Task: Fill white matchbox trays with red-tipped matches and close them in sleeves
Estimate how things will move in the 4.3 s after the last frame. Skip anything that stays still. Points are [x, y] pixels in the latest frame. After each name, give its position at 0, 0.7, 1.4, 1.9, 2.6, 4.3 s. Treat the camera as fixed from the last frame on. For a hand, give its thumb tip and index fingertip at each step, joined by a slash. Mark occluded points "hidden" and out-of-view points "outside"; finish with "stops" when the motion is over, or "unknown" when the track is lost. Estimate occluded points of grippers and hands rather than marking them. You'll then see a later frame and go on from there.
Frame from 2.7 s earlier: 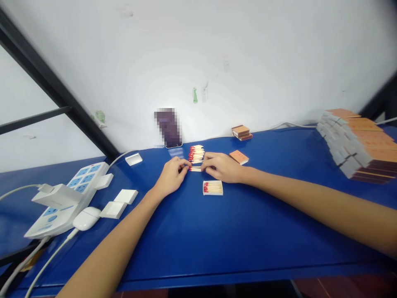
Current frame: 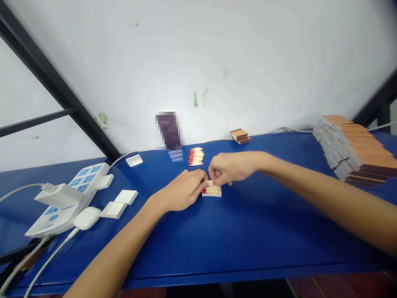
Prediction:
white tray filled with matches: [212, 190] [211, 188] [210, 187] [205, 178] [205, 178] hidden
orange matchbox sleeve: hidden hidden hidden [227, 169] [217, 172] hidden
left hand: [207, 184]/[204, 189] [209, 198]/[202, 189] [205, 194]/[205, 186] [204, 186]/[199, 180] [202, 186]/[202, 180] unknown
right hand: [221, 183]/[222, 187] [217, 186]/[218, 186] [221, 180]/[219, 177] [240, 178]/[220, 167] [225, 178]/[219, 172] [232, 142]/[232, 129]

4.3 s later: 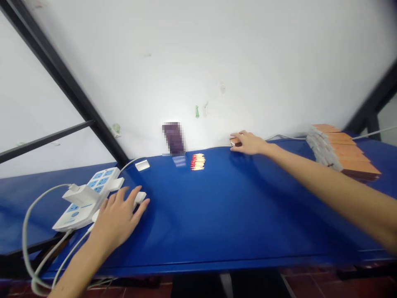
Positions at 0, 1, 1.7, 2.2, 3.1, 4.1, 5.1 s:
empty white matchbox tray: hidden [157, 171] [198, 192] stops
empty white matchbox tray: [142, 166] [142, 166] [142, 166] [142, 166] [154, 169] stops
orange matchbox sleeve: hidden [238, 144] [218, 163] [229, 159] stops
right hand: [231, 149]/[231, 137] [236, 146]/[237, 140] [219, 169]/[217, 161] [210, 175]/[200, 168] [209, 178]/[200, 170] [192, 170]/[190, 154] [206, 170]/[197, 163]

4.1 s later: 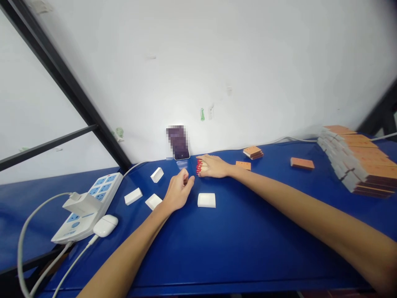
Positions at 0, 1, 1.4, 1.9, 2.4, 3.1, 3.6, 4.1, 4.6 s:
left hand: [194, 177]/[185, 183] [195, 184]/[204, 187] [195, 188]/[201, 190] [207, 208]/[205, 197] [199, 185]/[201, 185] [200, 186]/[206, 181] stops
right hand: [198, 176]/[196, 158] [214, 176]/[204, 169] [218, 181]/[211, 180] [217, 184]/[212, 185] [218, 183]/[213, 185] [217, 181]/[213, 182] stops

